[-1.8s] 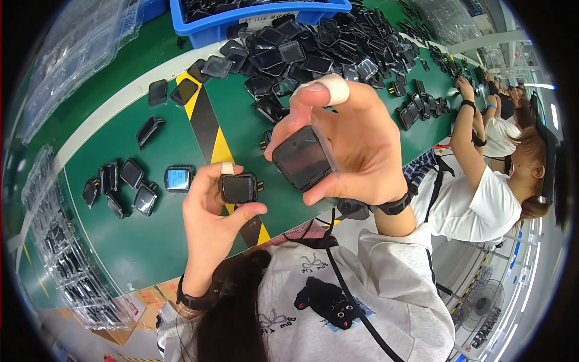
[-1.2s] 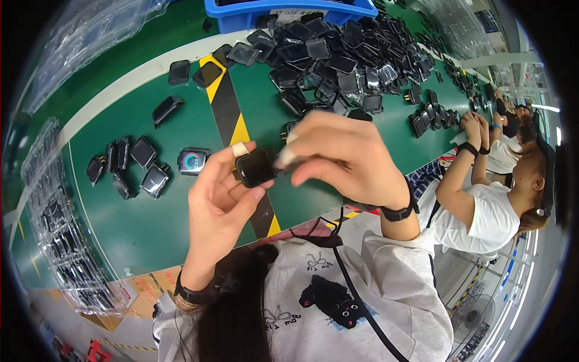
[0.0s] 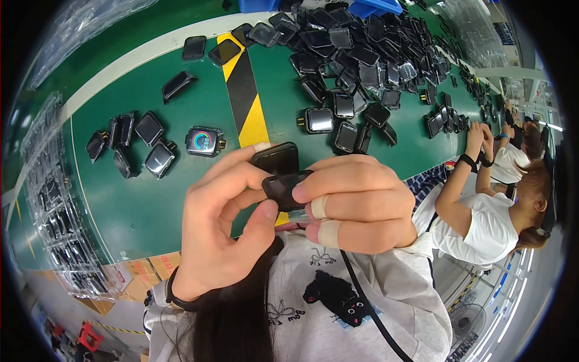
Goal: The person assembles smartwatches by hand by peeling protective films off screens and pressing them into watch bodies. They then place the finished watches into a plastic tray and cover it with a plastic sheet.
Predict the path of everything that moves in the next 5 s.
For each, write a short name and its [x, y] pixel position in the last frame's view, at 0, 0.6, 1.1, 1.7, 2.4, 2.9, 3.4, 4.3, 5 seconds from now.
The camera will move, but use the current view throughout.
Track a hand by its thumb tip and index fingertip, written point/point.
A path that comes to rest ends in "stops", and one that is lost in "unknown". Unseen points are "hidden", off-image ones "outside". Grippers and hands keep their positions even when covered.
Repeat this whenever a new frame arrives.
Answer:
black smartwatch body: [276, 159] [268, 164] [265, 166] [270, 165] [275, 178] [272, 175] hidden hidden hidden
black smartwatch body: hidden hidden hidden hidden hidden hidden hidden [251, 124] [287, 137]
watch screen with film: [285, 190] [275, 198] [271, 198] [281, 170] [276, 180] [276, 176] hidden hidden hidden
watch screen with film: hidden hidden hidden hidden hidden hidden hidden [314, 47] [329, 158]
left hand: [266, 207]/[269, 182] [254, 208]/[268, 189] [250, 205]/[264, 192] [264, 194]/[267, 139] [271, 184]/[255, 152] [273, 178]/[264, 167] [265, 155]/[266, 135] [236, 137]/[243, 96] [285, 168]/[274, 105]
right hand: [303, 225]/[322, 225] [294, 231]/[305, 236] [291, 230]/[300, 233] [284, 186]/[298, 141] [277, 194]/[290, 161] [277, 199]/[285, 167] [353, 195]/[372, 160] [325, 64]/[317, 25] [340, 149]/[343, 131]

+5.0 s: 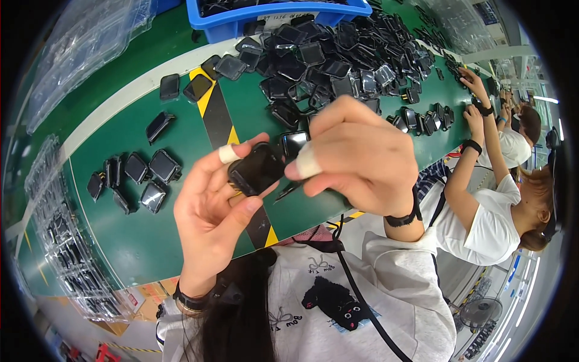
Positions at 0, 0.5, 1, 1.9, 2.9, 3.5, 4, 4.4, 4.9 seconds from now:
black smartwatch body: hidden hidden hidden [209, 181] [209, 181] [209, 181] [209, 181] [194, 165] [192, 169]
black smartwatch body: [256, 169] [255, 176] [250, 173] [255, 183] [264, 216] [273, 204] [295, 223] [230, 198] hidden
black smartwatch body: hidden hidden hidden hidden [340, 178] [340, 178] [340, 178] [338, 186] [254, 173]
watch screen with film: [289, 189] [262, 176] [280, 192] [260, 184] [263, 216] hidden hidden hidden hidden
left hand: [257, 199]/[240, 141] [257, 201]/[246, 144] [253, 186]/[245, 149] [266, 205]/[250, 158] [263, 215]/[252, 206] [275, 214]/[261, 191] [289, 228]/[285, 206] [227, 195]/[224, 175] [262, 196]/[235, 152]
right hand: [301, 179]/[300, 162] [289, 182]/[290, 157] [289, 193]/[295, 169] [278, 177]/[275, 164] [272, 216]/[279, 203] [329, 202]/[347, 172] [297, 240]/[302, 211] [327, 202]/[338, 175] [340, 94]/[342, 76]

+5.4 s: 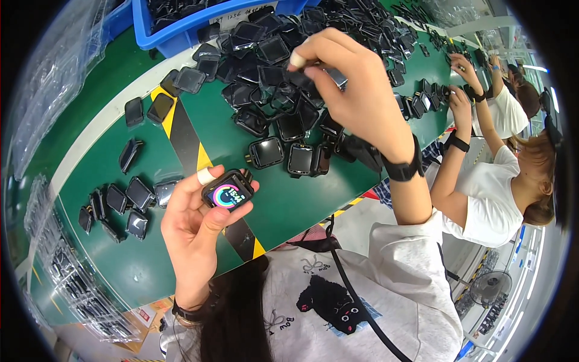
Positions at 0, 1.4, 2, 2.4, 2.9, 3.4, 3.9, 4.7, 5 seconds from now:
black smartwatch body: [228, 192] [259, 219] [268, 203] hidden hidden hidden hidden hidden hidden
black smartwatch body: [266, 152] [266, 152] [266, 152] [266, 152] [257, 180] [235, 180] [212, 186] [235, 189] [237, 202]
watch screen with film: [299, 77] [263, 217] [267, 198] hidden hidden hidden hidden hidden hidden
watch screen with film: hidden hidden hidden [306, 75] [295, 73] [250, 163] [256, 173] [249, 211] [244, 207]
left hand: [227, 204]/[214, 164] [262, 224]/[245, 194] [263, 203]/[255, 192] [232, 177]/[236, 156] [255, 183]/[257, 158] [225, 166]/[230, 156] [226, 189]/[231, 174] [250, 217]/[216, 164] [262, 227]/[226, 171]
right hand: [312, 76]/[298, 64] [273, 218]/[272, 194] [276, 222]/[277, 191] [313, 80]/[301, 61] [293, 72]/[279, 57] [248, 127]/[227, 109] [279, 184]/[279, 188] [271, 208]/[274, 189] [263, 194]/[255, 178]

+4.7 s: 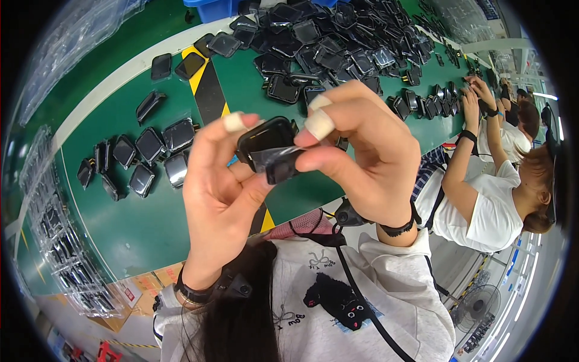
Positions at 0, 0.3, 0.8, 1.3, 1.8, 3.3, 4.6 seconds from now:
black smartwatch body: [265, 138] [264, 154] [277, 170] [281, 167] [242, 139] [238, 150] [238, 150]
black smartwatch body: hidden hidden hidden hidden hidden [235, 96] [282, 113]
watch screen with film: hidden hidden hidden hidden hidden [313, 46] [292, 136]
left hand: [273, 174]/[248, 114] [281, 188]/[257, 122] [275, 181]/[255, 144] [272, 163]/[268, 155] [224, 122]/[219, 111] [252, 119]/[231, 68] [278, 164]/[285, 131]
right hand: [299, 161]/[309, 137] [289, 152]/[288, 128] [288, 173]/[294, 133] [281, 179]/[289, 143] [275, 223]/[267, 215] [319, 52]/[318, 42] [326, 152]/[343, 144]

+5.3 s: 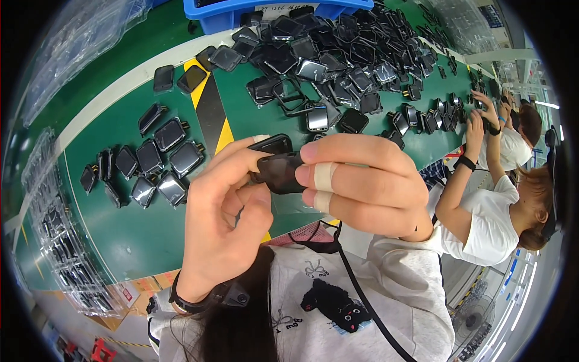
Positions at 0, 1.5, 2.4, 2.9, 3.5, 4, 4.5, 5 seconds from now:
black smartwatch body: [271, 147] [271, 174] [294, 188] [251, 168] [221, 170] [206, 161] stops
black smartwatch body: [327, 152] [327, 152] [327, 152] [327, 152] [294, 160] [208, 148] [188, 141] [207, 153]
watch screen with film: [281, 173] [271, 175] [295, 188] hidden hidden hidden hidden hidden
watch screen with film: hidden hidden hidden hidden hidden [270, 89] [272, 102] [274, 119]
left hand: [263, 193]/[276, 165] [268, 182]/[253, 144] [287, 194]/[277, 178] [241, 151]/[242, 146] [220, 161]/[214, 145] [199, 156]/[195, 123] [189, 153]/[176, 122] [210, 174]/[201, 133]
right hand: [309, 183]/[321, 188] [285, 184]/[285, 154] [291, 204]/[301, 174] [330, 168]/[342, 134] [292, 183]/[302, 142] [279, 87]/[272, 73] [251, 85]/[251, 80] [241, 164]/[238, 150]

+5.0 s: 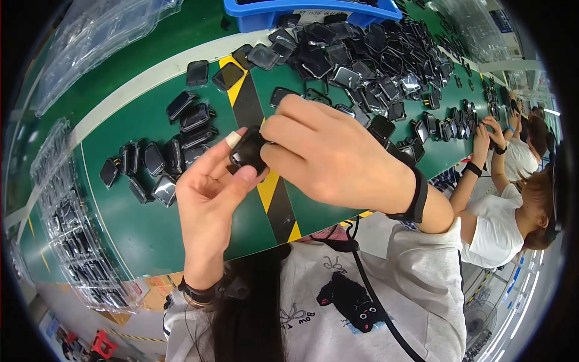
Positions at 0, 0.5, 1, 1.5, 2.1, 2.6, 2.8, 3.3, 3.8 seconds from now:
black smartwatch body: [248, 151] [283, 170] [292, 171] [282, 157] [300, 162] [295, 164] [292, 166] [293, 164] [299, 174]
watch screen with film: [312, 122] [320, 146] [328, 147] [323, 196] [322, 187] [296, 191] [292, 193] [304, 192] [301, 173]
left hand: [250, 171]/[238, 131] [281, 192]/[278, 146] [286, 192]/[285, 142] [274, 181]/[264, 130] [288, 189]/[280, 134] [285, 201]/[279, 137] [281, 201]/[279, 142] [281, 201]/[280, 140] [292, 201]/[291, 144]
right hand: [282, 163]/[282, 150] [303, 165]/[313, 148] [308, 160]/[311, 142] [336, 198]/[353, 203] [331, 195]/[351, 186] [318, 205]/[337, 215] [315, 211]/[336, 221] [320, 202]/[333, 198] [309, 180]/[315, 149]

